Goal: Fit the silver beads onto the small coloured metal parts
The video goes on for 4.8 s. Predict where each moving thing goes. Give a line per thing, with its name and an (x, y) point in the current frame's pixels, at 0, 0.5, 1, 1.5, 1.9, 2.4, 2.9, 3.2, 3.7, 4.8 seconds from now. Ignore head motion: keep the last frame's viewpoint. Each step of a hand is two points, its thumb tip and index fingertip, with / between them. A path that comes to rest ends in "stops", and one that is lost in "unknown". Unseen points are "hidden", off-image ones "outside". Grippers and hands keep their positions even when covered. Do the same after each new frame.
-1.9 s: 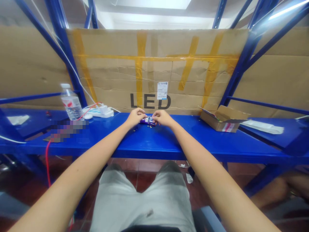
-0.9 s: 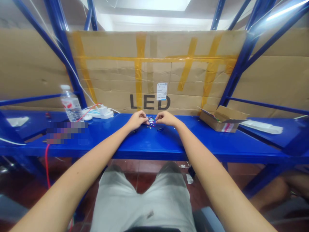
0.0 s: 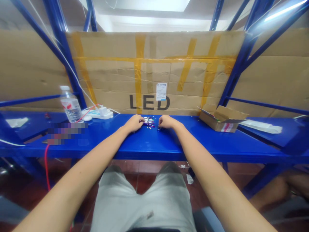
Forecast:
small purple metal part: (144, 121) (144, 122) (149, 117) (151, 119) (150, 118) (149, 122) (149, 123) (149, 122) (148, 120) (151, 120)
left hand: (143, 122)/(146, 124) (143, 125)/(144, 125) (146, 118)/(147, 117) (149, 119)/(150, 118) (148, 118)/(149, 119) (148, 122)/(150, 124) (147, 124)/(148, 127) (147, 123)/(145, 128) (146, 119)/(146, 123) (142, 126)/(144, 129)
right hand: (161, 128)/(159, 127) (158, 130)/(159, 129) (153, 118)/(152, 115) (150, 119)/(154, 119) (151, 119)/(154, 121) (150, 124)/(154, 127) (151, 127)/(153, 129) (151, 125)/(152, 128) (151, 120)/(149, 122) (153, 117)/(153, 120)

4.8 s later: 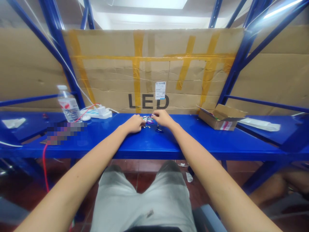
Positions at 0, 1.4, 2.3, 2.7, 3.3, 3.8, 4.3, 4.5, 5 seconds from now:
left hand: (141, 125)/(143, 128) (148, 119)/(148, 116) (146, 117)/(145, 115) (145, 115)/(145, 114) (148, 119)/(149, 118) (150, 120)/(150, 120) (150, 119)/(150, 119) (149, 118)/(150, 118) (147, 117)/(147, 118)
right hand: (152, 116)/(152, 119) (150, 117)/(153, 120) (147, 114)/(151, 113) (147, 113)/(150, 113) (150, 121)/(151, 121) (152, 121)/(151, 122) (151, 120)/(151, 122) stops

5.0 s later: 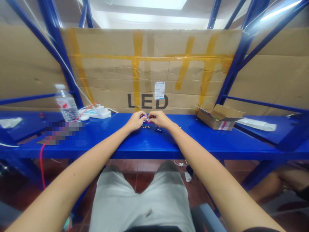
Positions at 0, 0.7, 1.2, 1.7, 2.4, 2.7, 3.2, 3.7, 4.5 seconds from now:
small purple metal part: (147, 118) (153, 116) (160, 115) (162, 123) (159, 127) (160, 128) (159, 129) hidden hidden
left hand: (146, 117)/(147, 117) (139, 114)/(140, 115) (153, 122)/(154, 121) (155, 122)/(156, 120) (131, 127)/(129, 126) (135, 126)/(132, 125) (139, 119)/(141, 119) (142, 122)/(142, 122) (150, 118)/(150, 119)
right hand: (149, 121)/(149, 121) (154, 118)/(153, 119) (160, 115)/(160, 116) (163, 126)/(161, 124) (161, 131)/(161, 128) (162, 132)/(163, 129) (160, 123)/(162, 123) (158, 115)/(158, 117) (153, 119)/(154, 119)

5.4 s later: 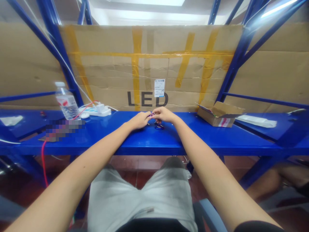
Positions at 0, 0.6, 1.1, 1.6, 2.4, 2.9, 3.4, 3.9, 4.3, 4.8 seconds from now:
small purple metal part: (152, 115) (148, 115) (152, 113) (153, 113) (154, 113) (152, 114) (151, 111) (151, 110) (151, 114) (160, 114)
left hand: (152, 117)/(153, 119) (151, 113)/(148, 119) (148, 113)/(146, 114) (140, 121)/(142, 123) (135, 120)/(139, 122) (148, 116)/(149, 114) (151, 112)/(150, 111) (151, 110)/(150, 109) (153, 113)/(151, 112) (152, 115)/(152, 113)
right hand: (149, 118)/(153, 118) (153, 114)/(151, 116) (153, 113)/(153, 116) (153, 114)/(154, 117) (154, 114)/(154, 117) (154, 114)/(155, 118) (150, 111)/(153, 109) (152, 109)/(154, 109) (151, 117)/(153, 117) (159, 115)/(160, 115)

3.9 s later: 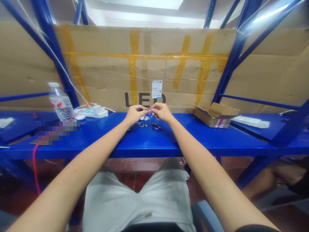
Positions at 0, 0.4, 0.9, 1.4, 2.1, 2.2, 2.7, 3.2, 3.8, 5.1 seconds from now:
small purple metal part: (149, 111) (149, 115) (158, 115) (161, 123) (158, 128) hidden hidden hidden hidden hidden
left hand: (149, 111)/(148, 110) (150, 114)/(149, 114) (149, 116)/(150, 115) (152, 125)/(151, 122) (136, 110)/(138, 107) (130, 111)/(130, 108) (128, 125)/(125, 124) (130, 123)/(128, 124) (138, 118)/(141, 119) (149, 115)/(148, 116)
right hand: (150, 110)/(151, 110) (149, 118)/(150, 119) (157, 116)/(158, 116) (161, 126)/(162, 122) (159, 119)/(162, 120) (159, 119)/(161, 120) (158, 120)/(162, 121) (159, 120)/(162, 122) (157, 118)/(160, 121) (151, 117)/(154, 119)

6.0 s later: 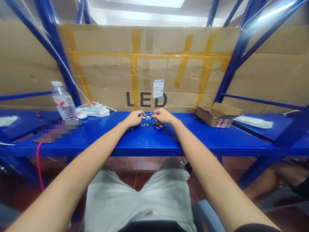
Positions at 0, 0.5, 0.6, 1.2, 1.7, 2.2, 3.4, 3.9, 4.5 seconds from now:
left hand: (143, 117)/(145, 117) (143, 121)/(145, 124) (143, 121)/(146, 124) (142, 120)/(144, 122) (141, 120)/(144, 122) (140, 119)/(143, 121) (150, 115)/(149, 116) (149, 114)/(148, 113) (148, 113)/(148, 114)
right hand: (152, 116)/(155, 119) (153, 116)/(156, 120) (153, 116)/(156, 119) (153, 117)/(156, 120) (153, 117)/(156, 120) (153, 117)/(156, 120) (149, 117)/(150, 122) (151, 114)/(151, 114) (152, 113)/(152, 114)

